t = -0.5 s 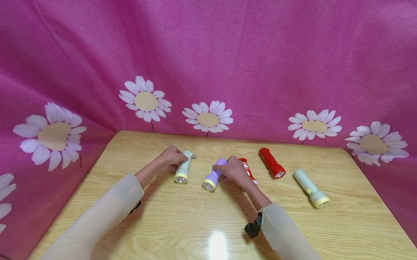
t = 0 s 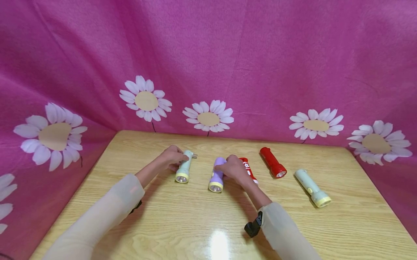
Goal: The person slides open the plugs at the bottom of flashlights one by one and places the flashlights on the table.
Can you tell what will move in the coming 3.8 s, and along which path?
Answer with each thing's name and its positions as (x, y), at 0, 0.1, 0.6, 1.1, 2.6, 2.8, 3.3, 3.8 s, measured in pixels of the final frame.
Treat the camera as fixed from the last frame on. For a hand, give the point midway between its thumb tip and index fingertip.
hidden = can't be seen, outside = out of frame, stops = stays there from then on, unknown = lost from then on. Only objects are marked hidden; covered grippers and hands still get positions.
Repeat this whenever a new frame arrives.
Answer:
purple flashlight with yellow rim: (218, 175) (218, 175) (217, 173) (217, 172) (221, 166) (221, 164) (221, 160) (220, 159)
left hand: (190, 156) (190, 156) (190, 157) (190, 156) (185, 147) (186, 143) (194, 141) (206, 143)
right hand: (221, 167) (221, 167) (220, 167) (219, 165) (223, 157) (223, 156) (223, 152) (222, 150)

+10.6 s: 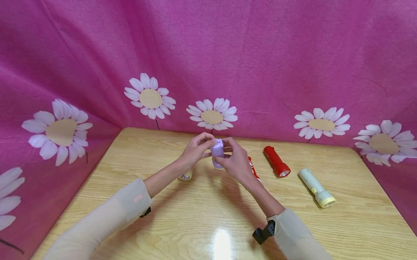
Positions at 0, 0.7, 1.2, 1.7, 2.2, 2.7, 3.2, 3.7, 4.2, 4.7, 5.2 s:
left hand: (218, 140) (218, 140) (218, 139) (218, 141) (218, 141) (217, 141) (221, 146) stops

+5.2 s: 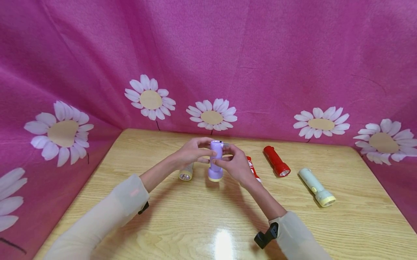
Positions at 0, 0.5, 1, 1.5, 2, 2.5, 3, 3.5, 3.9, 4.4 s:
left hand: (219, 148) (219, 146) (217, 148) (217, 148) (217, 150) (217, 153) (216, 155) stops

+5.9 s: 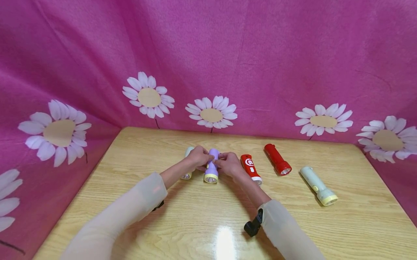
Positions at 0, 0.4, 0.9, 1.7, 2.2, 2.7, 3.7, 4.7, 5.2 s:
right hand: (218, 158) (217, 158) (217, 157) (217, 157) (217, 158) (219, 155) (233, 148) (249, 150) (253, 155)

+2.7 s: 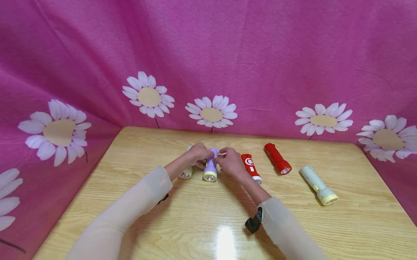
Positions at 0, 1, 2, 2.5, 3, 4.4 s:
right hand: (219, 155) (233, 148) (249, 149) (253, 155) (252, 159) (247, 165)

